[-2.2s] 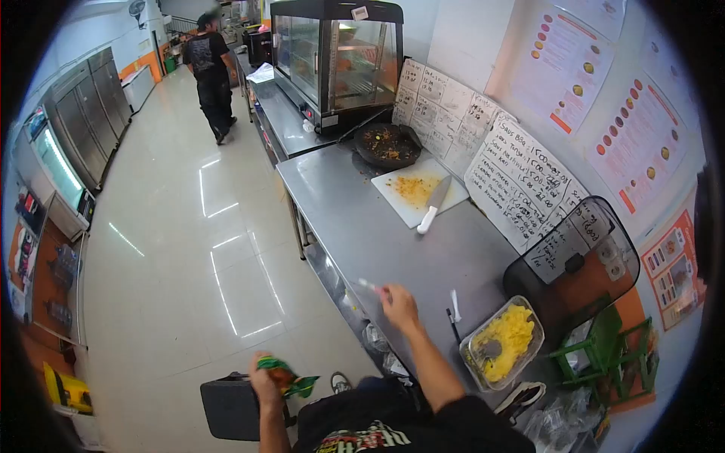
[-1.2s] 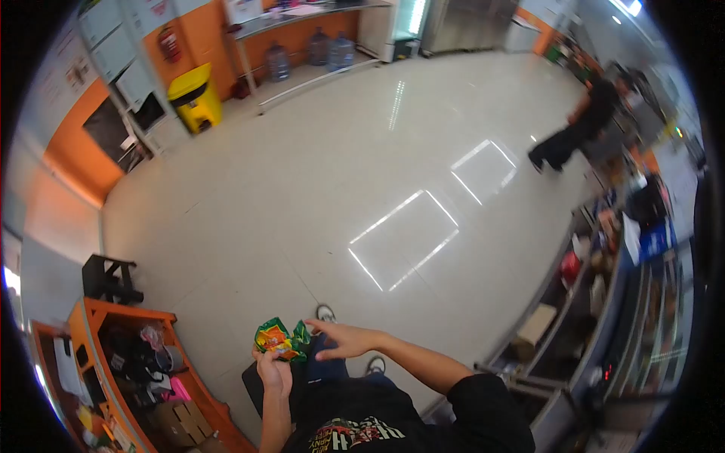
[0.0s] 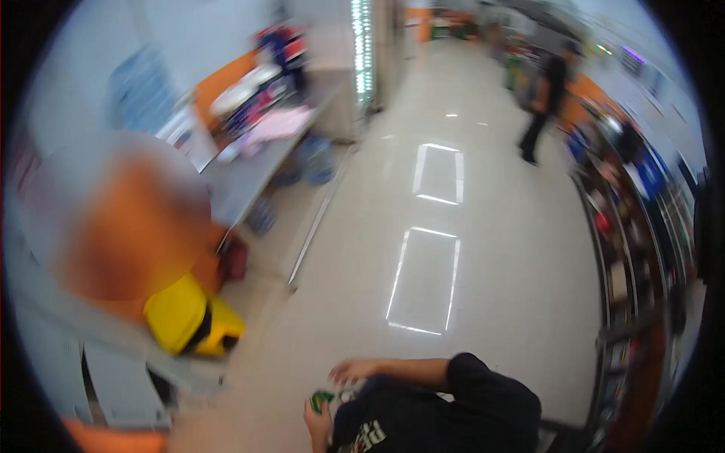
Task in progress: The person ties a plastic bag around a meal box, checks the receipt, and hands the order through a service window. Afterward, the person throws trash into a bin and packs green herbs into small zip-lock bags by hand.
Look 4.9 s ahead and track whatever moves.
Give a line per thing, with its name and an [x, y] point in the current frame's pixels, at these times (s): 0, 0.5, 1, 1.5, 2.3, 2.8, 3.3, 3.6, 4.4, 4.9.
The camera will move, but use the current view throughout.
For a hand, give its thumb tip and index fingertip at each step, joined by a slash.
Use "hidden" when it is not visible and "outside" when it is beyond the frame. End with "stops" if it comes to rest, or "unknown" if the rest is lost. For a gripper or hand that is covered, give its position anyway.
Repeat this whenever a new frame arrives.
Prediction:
green and orange food packet: [322, 400] [219, 368] hidden hidden [252, 267] [252, 267] [252, 267] [252, 267] [246, 283] [180, 288]
yellow trash bin lid: [176, 313] [176, 313] [176, 313] [176, 313] [176, 313] [176, 313] [179, 306] [181, 323] [174, 299] [157, 288]
left hand: [327, 403]/[320, 399] [216, 362]/[222, 365] [201, 304]/[203, 308] [238, 230]/[241, 235] [239, 314]/[243, 317] [214, 328]/[218, 330] [181, 336]/[187, 340] [202, 360]/[206, 365] [189, 321]/[193, 321] [156, 309]/[161, 307]
right hand: [343, 380]/[335, 378] [371, 356]/[370, 359] [304, 377]/[309, 381] [273, 407]/[277, 410] [318, 449]/[320, 448] [283, 362]/[289, 363] [265, 309]/[268, 309] [256, 285]/[252, 281] [258, 303]/[256, 293] [198, 302]/[195, 294]

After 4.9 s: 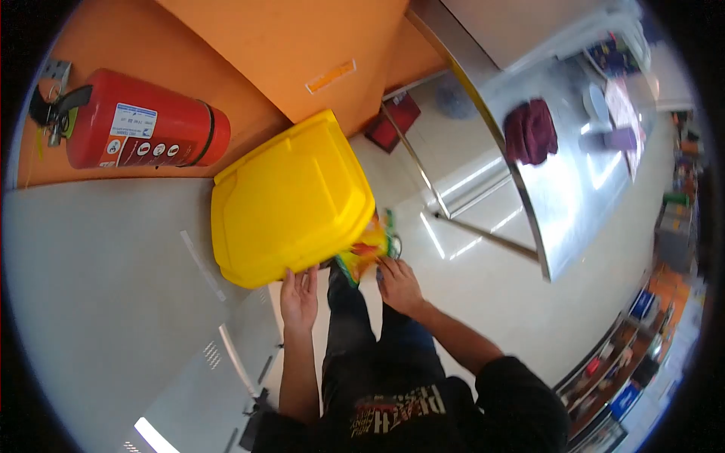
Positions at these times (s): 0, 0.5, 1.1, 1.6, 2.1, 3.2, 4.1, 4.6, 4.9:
green and orange food packet: [365, 251] [348, 235] hidden hidden hidden hidden hidden hidden hidden
yellow trash bin lid: [290, 202] [295, 232] hidden hidden hidden hidden hidden hidden hidden
left hand: [286, 272]/[295, 260] [297, 257]/[306, 245] [458, 372]/[446, 366] [508, 434]/[502, 430] [501, 452]/[501, 447] outside outside outside outside
right hand: [381, 283]/[379, 261] [406, 338]/[408, 331] [430, 439]/[428, 440] outside outside outside outside outside outside

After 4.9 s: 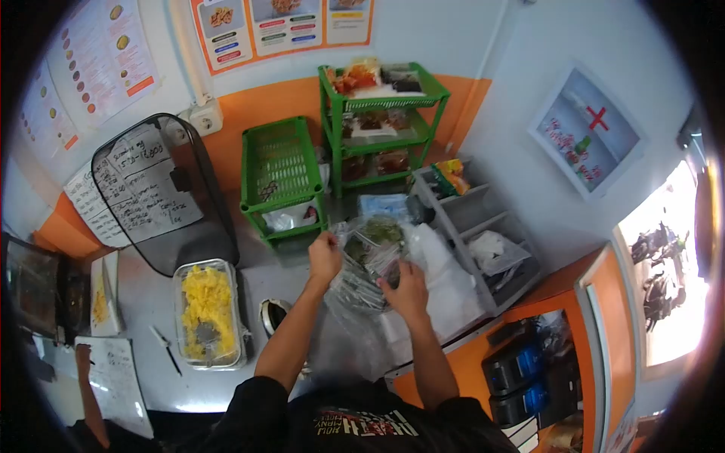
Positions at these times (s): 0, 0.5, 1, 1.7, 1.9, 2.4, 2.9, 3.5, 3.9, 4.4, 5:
large clear plastic bag of herb packets: [367, 258] [323, 287] [308, 296] stops
empty small zip-lock bag: hidden [340, 281] [324, 282] [311, 301] [336, 293] [373, 260] [303, 217] hidden hidden hidden hidden
stack of small zip-lock herb bags: hidden hidden hidden [281, 355] [272, 358] [255, 357] [243, 364] [242, 366] [249, 367] [291, 395] [275, 401]
left hand: [332, 246]/[332, 241] [274, 341]/[273, 328] [272, 353]/[260, 338] [267, 357]/[287, 343] [258, 361]/[277, 344] [239, 361]/[255, 343] [225, 369]/[239, 347] [223, 365]/[240, 336] [227, 359]/[250, 338] [280, 391]/[299, 360] [251, 394]/[280, 369]
right hand: [382, 284]/[400, 263] [341, 285]/[344, 270] [339, 289]/[338, 283] [331, 305]/[326, 306] [350, 287]/[348, 286] [381, 259]/[382, 254] [305, 219]/[308, 216] [304, 292]/[301, 279] [296, 288]/[295, 281] [282, 286]/[285, 278] [296, 277]/[298, 271]

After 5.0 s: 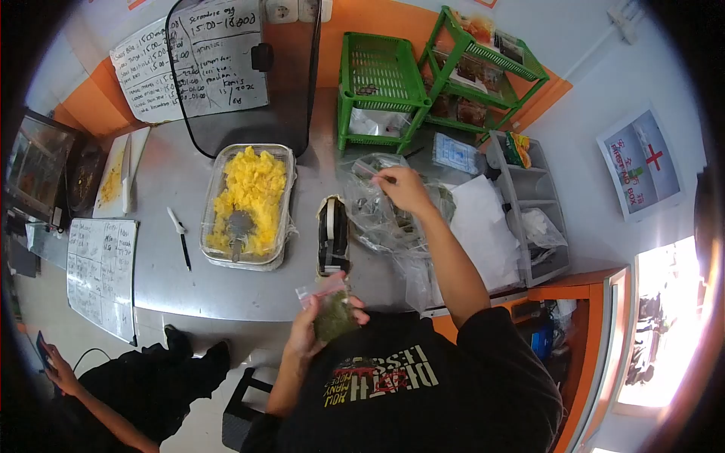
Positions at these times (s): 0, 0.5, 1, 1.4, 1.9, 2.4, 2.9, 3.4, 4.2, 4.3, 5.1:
stack of small zip-lock herb bags: [330, 310] [344, 277] [346, 324] [348, 328] [330, 279] [352, 319] [345, 318] [346, 328] stops
small zip-lock herb bag: hidden hidden hidden [401, 186] [359, 277] [372, 267] hidden hidden hidden hidden hidden
left hand: [306, 295]/[341, 273] [300, 249]/[332, 223] [339, 317]/[357, 288] [339, 316]/[362, 285] [309, 262]/[334, 237] [353, 328]/[363, 287] [321, 315]/[345, 278] [341, 321]/[352, 280] [331, 318]/[361, 294] [320, 306]/[352, 283] [295, 304]/[350, 274]
right hand: [377, 180]/[379, 176] [368, 248]/[365, 235] [403, 208]/[400, 193] [419, 183]/[419, 178] [373, 248]/[377, 243] [374, 256]/[381, 249] [361, 307]/[355, 275] [352, 318]/[335, 297] [362, 308]/[354, 297] [371, 323]/[367, 315] [347, 323]/[344, 311]

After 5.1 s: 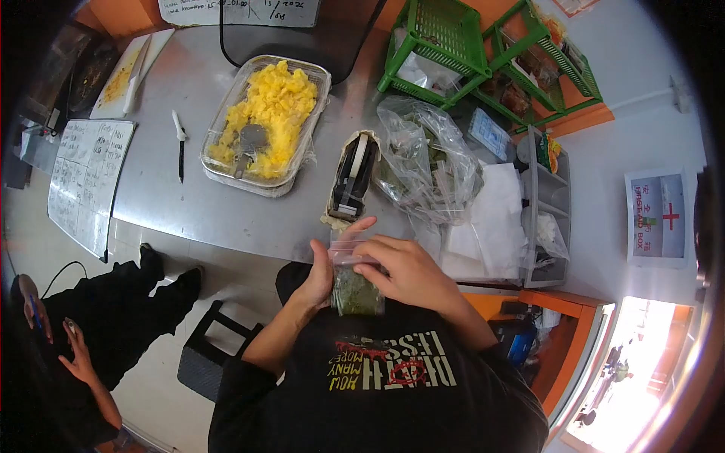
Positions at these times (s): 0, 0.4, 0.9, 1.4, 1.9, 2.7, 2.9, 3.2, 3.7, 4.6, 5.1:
stack of small zip-lock herb bags: [357, 283] [359, 284] [366, 286] [364, 279] [369, 280] [361, 281] [359, 272] [354, 269] [366, 283] [474, 16] [460, 17]
small zip-lock herb bag: hidden hidden hidden hidden hidden [444, 176] [475, 163] [406, 294] hidden hidden hidden
left hand: [308, 239]/[371, 220] [322, 257]/[366, 223] [376, 301]/[387, 245] [369, 271]/[391, 242] [327, 247]/[372, 237] [362, 282]/[389, 243] [351, 270]/[386, 235] [337, 254]/[378, 234] [371, 294]/[379, 242] [376, 226]/[385, 202] [379, 190]/[389, 175]
right hand: [361, 275]/[360, 259] [359, 275]/[358, 254] [408, 222]/[414, 205] [456, 172]/[458, 167] [387, 261]/[377, 248] [450, 178]/[452, 174] [486, 168]/[483, 162] [408, 264]/[401, 254] [371, 276]/[364, 248] [477, 12]/[478, 6] [463, 13]/[463, 2]

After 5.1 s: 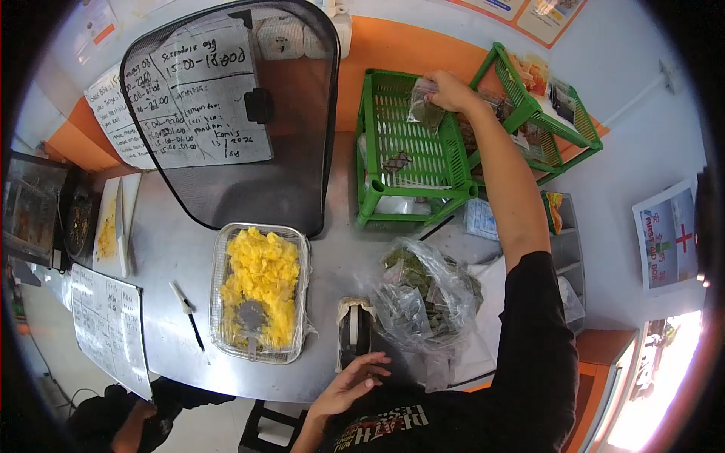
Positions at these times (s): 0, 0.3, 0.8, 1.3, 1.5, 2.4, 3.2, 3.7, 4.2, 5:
large clear plastic bag of herb packets: [421, 294] [421, 294] [423, 294] [420, 296] [425, 308] [421, 342] stops
small zip-lock herb bag: hidden hidden hidden hidden hidden [364, 406] [375, 427] [378, 420] [356, 408] [344, 412]
small zip-lock herb bag: hidden hidden hidden hidden hidden hidden hidden [434, 322] [439, 392] [381, 419]
left hand: [375, 381]/[383, 354] [380, 385]/[387, 357] [412, 377]/[415, 355] [418, 355]/[407, 337] [415, 357]/[404, 338] [340, 399]/[368, 379] [380, 432]/[396, 410] [368, 410]/[390, 398] [343, 401]/[366, 390] [355, 404]/[359, 394]
right hand: [428, 96]/[425, 79] [436, 89]/[434, 68] [422, 294]/[419, 287] [397, 298]/[411, 270] [413, 302]/[424, 272] [438, 305]/[436, 301] [420, 325]/[420, 310] [455, 314]/[452, 312] [453, 386]/[449, 383] [380, 400]/[381, 395]

